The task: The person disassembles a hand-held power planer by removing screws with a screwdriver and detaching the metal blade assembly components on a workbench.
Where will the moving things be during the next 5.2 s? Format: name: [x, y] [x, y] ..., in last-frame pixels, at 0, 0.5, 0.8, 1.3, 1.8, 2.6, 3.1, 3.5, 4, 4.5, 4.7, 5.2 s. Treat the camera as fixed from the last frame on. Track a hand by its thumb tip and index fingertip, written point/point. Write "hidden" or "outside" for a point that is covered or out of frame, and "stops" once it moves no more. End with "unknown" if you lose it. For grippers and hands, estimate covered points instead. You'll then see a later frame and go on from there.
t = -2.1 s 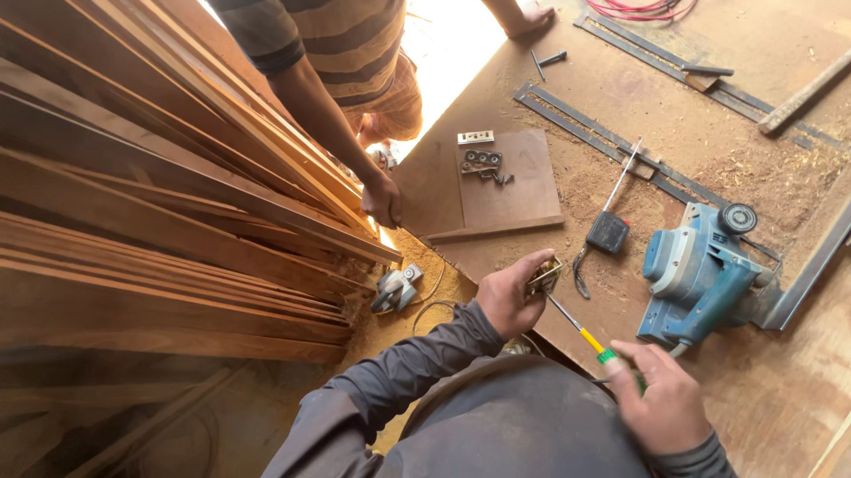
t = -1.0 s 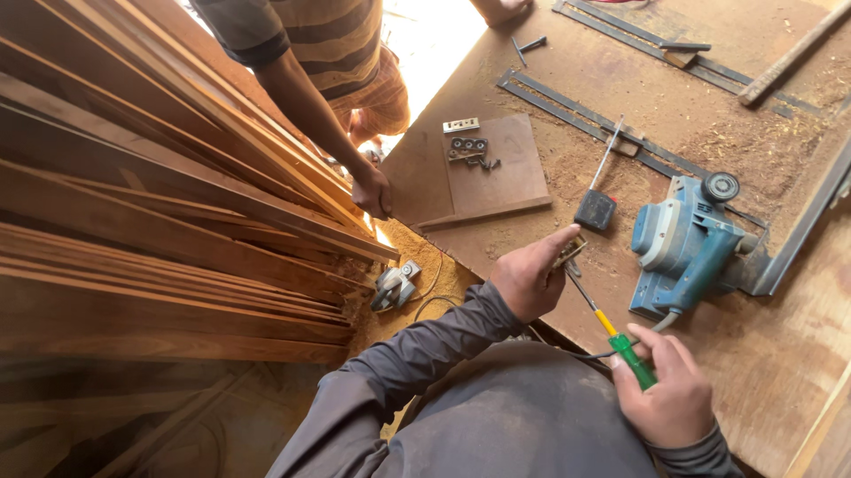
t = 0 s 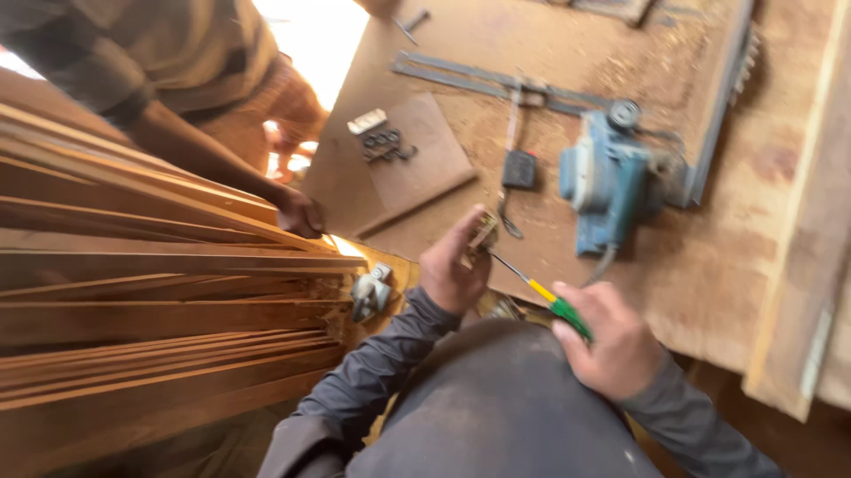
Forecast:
green and yellow screwdriver: [547, 295] [550, 307] [546, 309] [549, 298] [548, 300] [554, 318] [547, 314] [562, 296] [542, 291] [540, 293] [542, 285] [548, 269]
brass-coloured blade setting gauge: [481, 232] [489, 242] [489, 245] [486, 238] [482, 243] [490, 257] [488, 251] [470, 228] [470, 231] [468, 235] [477, 230] [474, 216]
left hand: [478, 247]/[478, 203] [487, 255]/[489, 212] [487, 257]/[491, 218] [484, 251]/[482, 209] [484, 255]/[477, 215] [487, 267]/[491, 228] [486, 262]/[487, 224] [470, 238]/[449, 193] [473, 240]/[449, 194] [474, 249]/[455, 205] [482, 239]/[468, 192] [482, 224]/[462, 177]
right hand: [563, 325]/[560, 290] [570, 344]/[571, 295] [575, 328]/[571, 308] [567, 326]/[565, 301] [579, 333]/[576, 300] [570, 343]/[565, 311] [568, 337]/[555, 313] [580, 320]/[583, 295] [559, 315]/[563, 291] [560, 322]/[558, 296] [563, 304]/[559, 277] [570, 289]/[574, 259]

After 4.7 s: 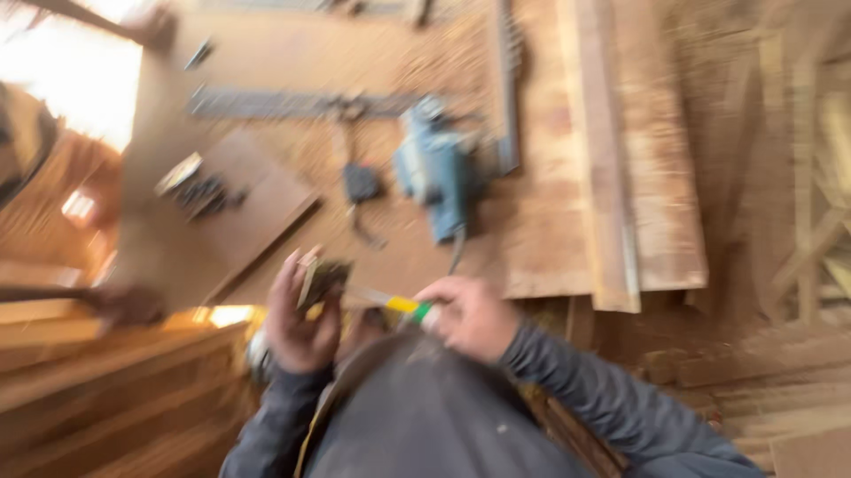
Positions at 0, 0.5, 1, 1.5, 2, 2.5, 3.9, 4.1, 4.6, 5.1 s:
green and yellow screwdriver: [406, 307] [398, 291] [392, 297] [405, 293] [405, 309] [414, 316] [401, 322] [407, 338] [413, 345] [535, 244]
brass-coloured blade setting gauge: [322, 283] [314, 271] [316, 269] [326, 266] [321, 275] [325, 286] [323, 278] [319, 286] [322, 291] [317, 280]
left hand: [333, 288]/[295, 252] [326, 275]/[282, 240] [328, 273]/[287, 238] [332, 276]/[307, 236] [334, 286]/[301, 249] [335, 290]/[311, 273] [339, 291]/[299, 277] [332, 299]/[295, 286] [337, 299]/[303, 286] [315, 287]/[296, 269]
right hand: [429, 316]/[418, 292] [426, 301]/[420, 272] [423, 320]/[415, 292] [435, 307]/[420, 289] [432, 333]/[419, 298] [433, 327]/[421, 309] [427, 355]/[404, 317] [427, 364]/[409, 328] [432, 361]/[408, 337] [533, 265]/[537, 243]

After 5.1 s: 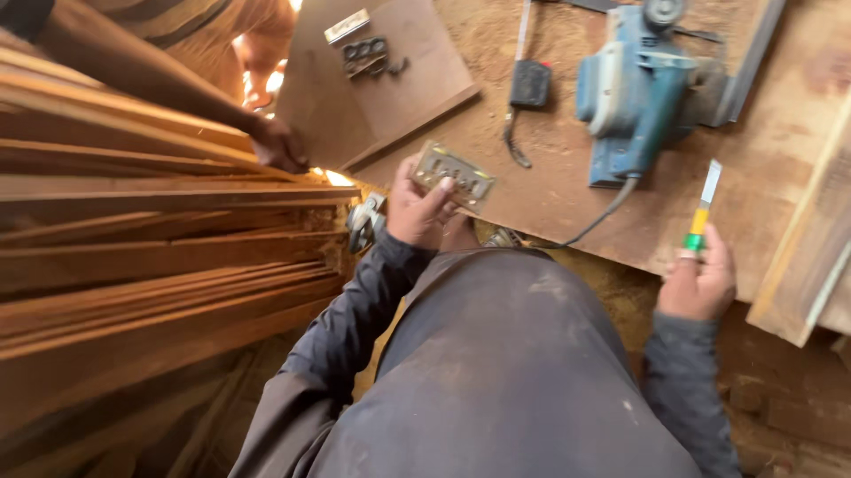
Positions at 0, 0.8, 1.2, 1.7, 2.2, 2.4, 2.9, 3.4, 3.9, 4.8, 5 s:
green and yellow screwdriver: [698, 224] [696, 202] stops
brass-coloured blade setting gauge: [452, 177] [447, 180] [440, 176] [462, 132] [446, 50] stops
metal planer blade plate: [449, 181] [443, 183] [437, 179] [527, 170] [522, 212] [480, 246] [493, 290] [471, 295] [451, 299] [472, 380] [484, 355]
grey power planer with yellow cord: [366, 222] [366, 222] [366, 222] [366, 222] [366, 222] [366, 222] [366, 222] [356, 208] [362, 240] [230, 345] [202, 381]
left hand: [447, 183]/[433, 156] [439, 192]/[426, 161] [444, 192]/[437, 161] [469, 128]/[456, 114] [431, 113]/[406, 90] [384, 280]/[369, 267] [342, 293]/[327, 293] [367, 225]/[358, 223] [368, 251]/[366, 252] [258, 377]/[259, 350] [218, 390]/[213, 373]
right hand: [686, 248]/[706, 226] [485, 206]/[487, 169] [445, 195]/[449, 160] [528, 177]/[527, 172] [526, 217]/[520, 219] [485, 253]/[486, 251] [493, 296]/[495, 293] [480, 316]/[482, 313] [448, 299]/[450, 295] [475, 380]/[483, 375] [493, 373]/[489, 353]

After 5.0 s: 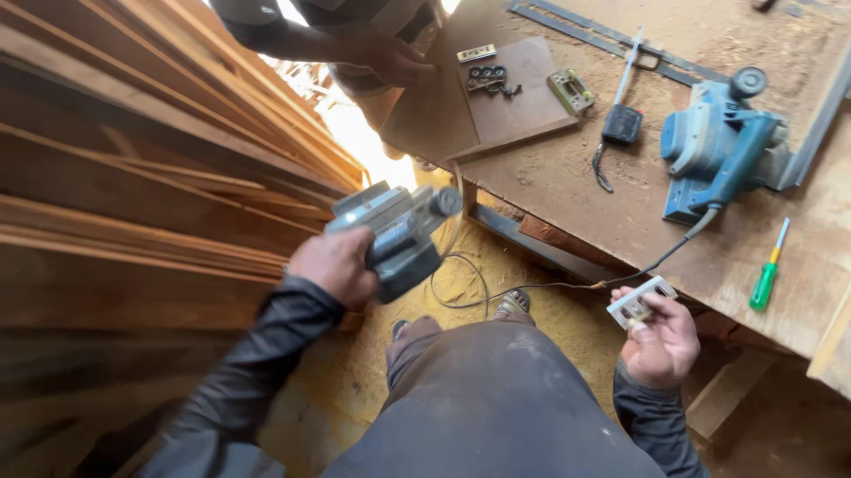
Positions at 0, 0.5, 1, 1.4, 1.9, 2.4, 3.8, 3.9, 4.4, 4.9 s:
metal planer blade plate: [641, 303] [612, 247] [728, 259] [629, 203] [585, 334] [613, 313] [630, 228] [628, 229] [642, 235] [620, 239]
grey power planer with yellow cord: [392, 236] [442, 177] [544, 165] [553, 166] [572, 166] [514, 219] [539, 252] [539, 249] [548, 238] [553, 245]
left hand: [370, 266]/[367, 250] [392, 240]/[395, 223] [492, 200]/[501, 197] [500, 198]/[505, 200] [528, 204]/[542, 198] [512, 269]/[522, 272] [493, 254]/[517, 269] [488, 234]/[508, 251] [527, 236]/[522, 196] [529, 246]/[520, 198]
right hand: [644, 323]/[652, 297] [616, 252]/[641, 223] [695, 235]/[709, 223] [648, 204]/[630, 176] [567, 340]/[571, 329] [593, 312]/[595, 310] [607, 223]/[620, 220] [605, 226]/[616, 222] [628, 240]/[634, 227] [617, 251]/[619, 226]

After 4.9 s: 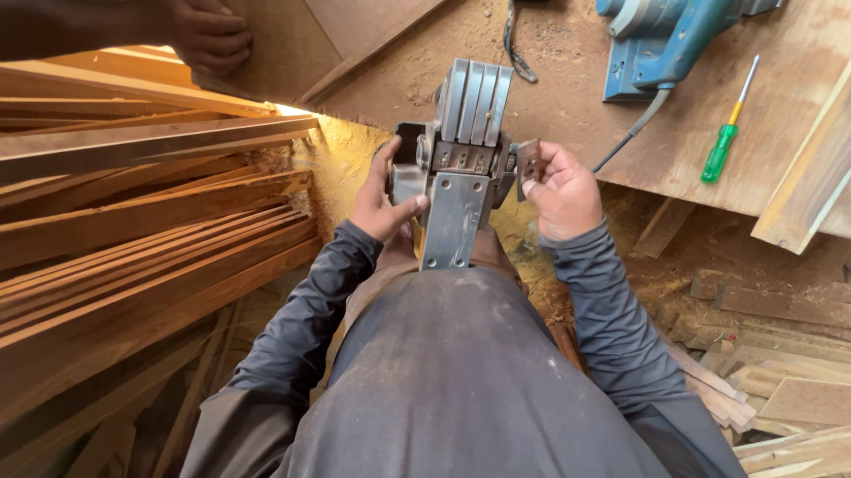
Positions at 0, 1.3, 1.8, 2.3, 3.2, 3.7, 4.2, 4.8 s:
metal planer blade plate: [528, 167] [464, 152] stops
left hand: [425, 203]/[396, 138] [436, 162]/[441, 118] [433, 161]/[438, 121] [433, 164]/[438, 124] [441, 158]/[432, 114] [441, 153]/[432, 110] [433, 159]/[428, 111] [435, 159]/[432, 110]
right hand: [526, 185]/[524, 149] [493, 163]/[499, 139] [490, 165]/[491, 144] [488, 164]/[492, 145] [486, 167]/[492, 149] [488, 160]/[492, 146] [511, 165]/[506, 149] [504, 173]/[493, 159]

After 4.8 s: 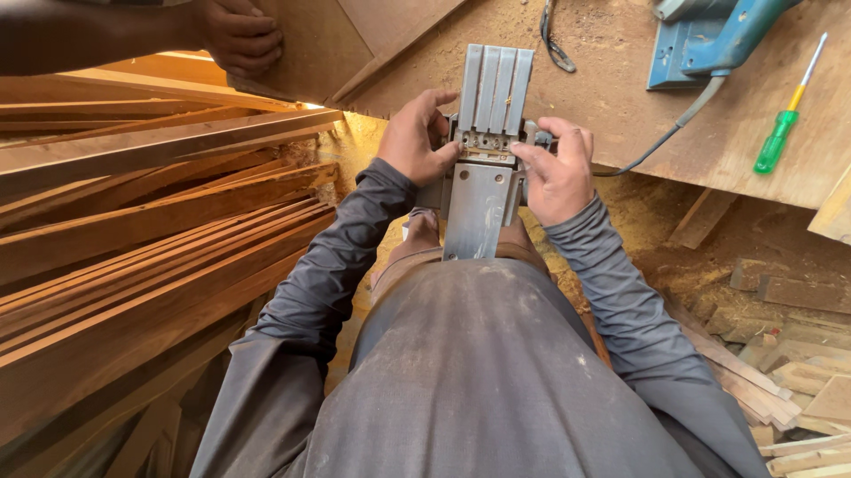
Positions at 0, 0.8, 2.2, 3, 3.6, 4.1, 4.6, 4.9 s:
metal planer blade plate: [485, 142] [493, 144] [495, 133] [515, 107] [515, 81] hidden hidden hidden
grey power planer with yellow cord: [484, 159] [489, 160] [492, 148] [504, 145] [503, 127] [505, 99] stops
left hand: [455, 146]/[453, 94] [449, 156]/[482, 141] [456, 245]/[468, 215] [492, 294]/[503, 234] [512, 253]/[515, 227] [514, 241]/[508, 230] [524, 223]/[514, 216] [523, 224]/[513, 219]
right hand: [529, 160]/[517, 146] [527, 165]/[505, 144] [553, 136]/[553, 111] [578, 95]/[568, 95] [587, 52]/[579, 56] [586, 23]/[587, 34] [591, 13]/[600, 17] [586, 13]/[597, 19]

